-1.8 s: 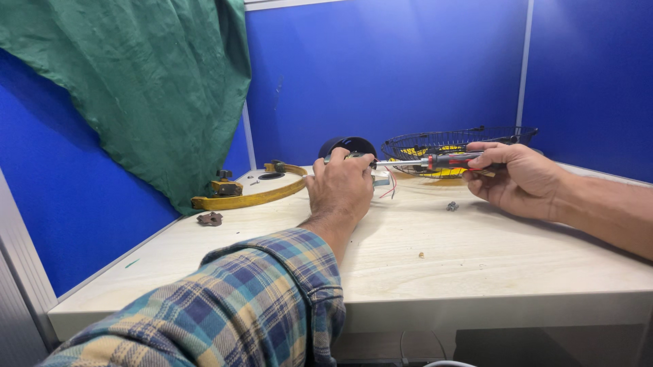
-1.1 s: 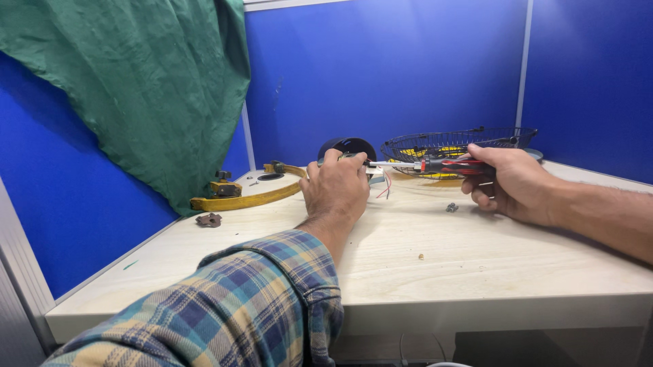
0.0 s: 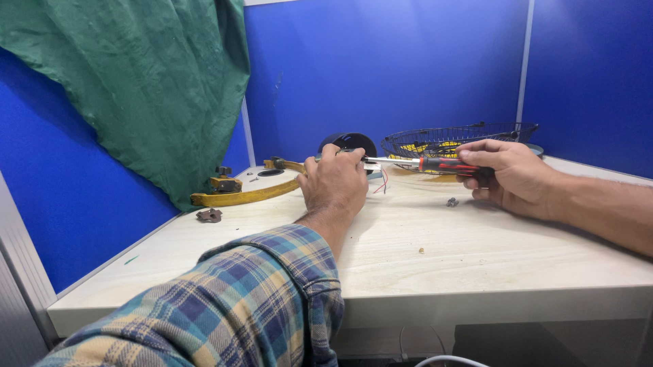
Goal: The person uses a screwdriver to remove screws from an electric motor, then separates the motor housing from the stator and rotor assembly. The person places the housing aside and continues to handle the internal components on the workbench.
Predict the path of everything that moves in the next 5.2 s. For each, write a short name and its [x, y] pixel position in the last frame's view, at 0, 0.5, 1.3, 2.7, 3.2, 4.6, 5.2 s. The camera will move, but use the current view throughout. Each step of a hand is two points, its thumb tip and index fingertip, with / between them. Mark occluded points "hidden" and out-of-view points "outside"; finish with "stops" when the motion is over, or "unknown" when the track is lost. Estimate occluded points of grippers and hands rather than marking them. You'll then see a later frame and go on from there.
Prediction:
left hand: [362, 166]/[364, 155] [362, 165]/[363, 155] [360, 168]/[352, 152] [357, 166]/[350, 153] [357, 165]/[350, 153] [357, 163]/[351, 149] [356, 169]/[360, 165]

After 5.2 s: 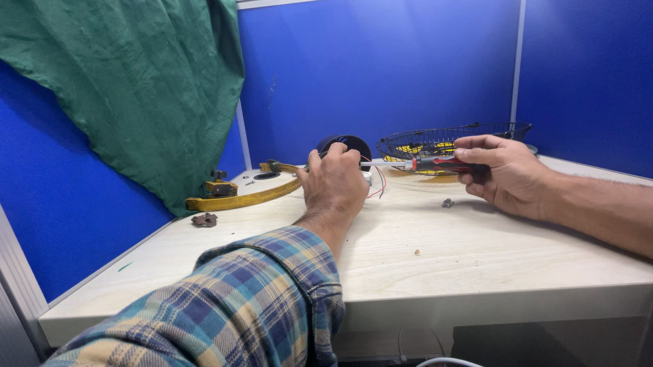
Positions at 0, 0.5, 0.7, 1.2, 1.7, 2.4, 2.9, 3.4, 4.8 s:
right hand: [460, 153]/[455, 149] [455, 160]/[450, 161] [453, 155]/[449, 159] [459, 150]/[461, 156] stops

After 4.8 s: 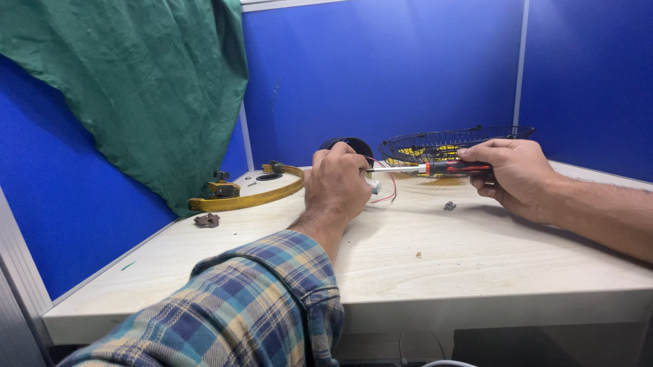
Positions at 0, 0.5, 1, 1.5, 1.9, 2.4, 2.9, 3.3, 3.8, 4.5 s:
red and black screwdriver: [435, 168] [435, 168] [435, 168] [436, 168] [436, 168] [436, 167] [436, 175] [430, 174] [427, 180] [426, 179]
left hand: [360, 173]/[367, 172] [358, 172]/[360, 160] [361, 175]/[365, 175] [361, 174]/[367, 174] [360, 178]/[368, 173] [385, 178]/[381, 176] [362, 188]/[358, 146] [355, 185]/[340, 151] stops
right hand: [463, 154]/[467, 160] [462, 152]/[466, 159] [461, 153]/[465, 160] [463, 153]/[465, 159] [463, 152]/[467, 159] [463, 151]/[465, 158] [460, 156]/[462, 162] [453, 158]/[457, 163] [450, 164]/[453, 172] [457, 164]/[454, 157]

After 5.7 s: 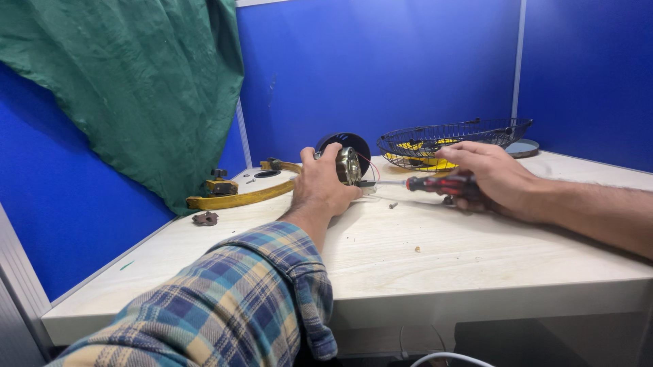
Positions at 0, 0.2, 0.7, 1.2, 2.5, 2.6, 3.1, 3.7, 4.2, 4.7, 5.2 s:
red and black screwdriver: [420, 183] [421, 178] [427, 167] [423, 166] [419, 167] [419, 167] [423, 164] [425, 171] [417, 174] [424, 177] [427, 176]
left hand: [364, 196]/[339, 147] [361, 196]/[337, 148] [361, 191]/[338, 150] [358, 190]/[336, 150] [352, 189]/[332, 150] [354, 190]/[334, 150] [349, 185]/[328, 148] [352, 190]/[336, 151] [346, 192]/[335, 153] [360, 188]/[333, 151] [358, 188]/[333, 152]
right hand: [441, 155]/[436, 160] [445, 166]/[449, 163] [454, 154]/[455, 152] [451, 167]/[447, 159] [444, 172]/[439, 149] [443, 148]/[436, 139] [451, 172]/[439, 152] [455, 150]/[445, 147] [441, 179]/[433, 168] [445, 146]/[430, 172] [456, 151]/[446, 163]

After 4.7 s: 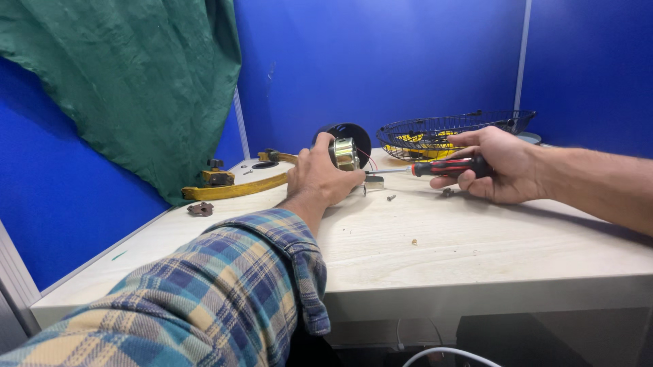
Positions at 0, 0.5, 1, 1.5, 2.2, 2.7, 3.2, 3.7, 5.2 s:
red and black screwdriver: [423, 169] [427, 168] [428, 163] [426, 166] [426, 168] [428, 168] [436, 162] [427, 165] [427, 167]
right hand: [446, 138]/[430, 163] [457, 143]/[446, 154] [459, 158]/[453, 146] [463, 162]/[455, 140] [456, 145]/[448, 154] [461, 150]/[454, 151] [466, 154]/[467, 137] [458, 150]/[457, 149] [458, 171]/[451, 162]

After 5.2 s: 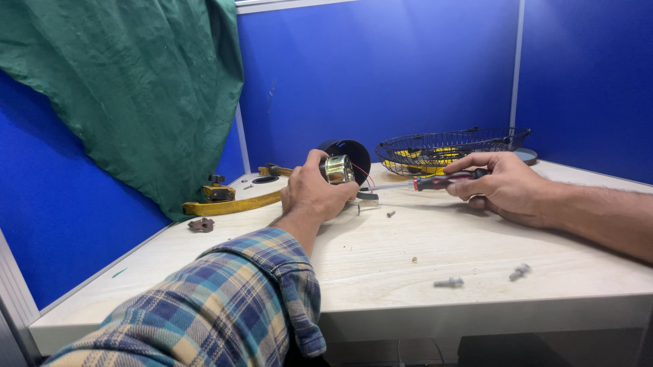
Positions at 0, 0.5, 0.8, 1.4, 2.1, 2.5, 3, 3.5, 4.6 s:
red and black screwdriver: [424, 183] [424, 182] [423, 185] [422, 182] [426, 180] [425, 181] [425, 184] [438, 181] hidden
metal electric motor with wires: [338, 172] [337, 172] [337, 173] [337, 173] [337, 172] [337, 172] [337, 172] [337, 172] [363, 175]
left hand: [352, 194]/[326, 160] [352, 194]/[327, 161] [352, 194]/[327, 161] [351, 195]/[326, 160] [353, 194]/[327, 159] [352, 194]/[326, 160] [352, 195]/[326, 160] [351, 196]/[326, 161] [371, 195]/[353, 161]
right hand: [454, 188]/[448, 178] [460, 179]/[454, 164] [454, 168]/[445, 171] [464, 184]/[453, 163] [456, 180]/[450, 164] [459, 162]/[450, 172] [452, 175]/[445, 167] [468, 178]/[465, 161] [393, 194]/[400, 200]

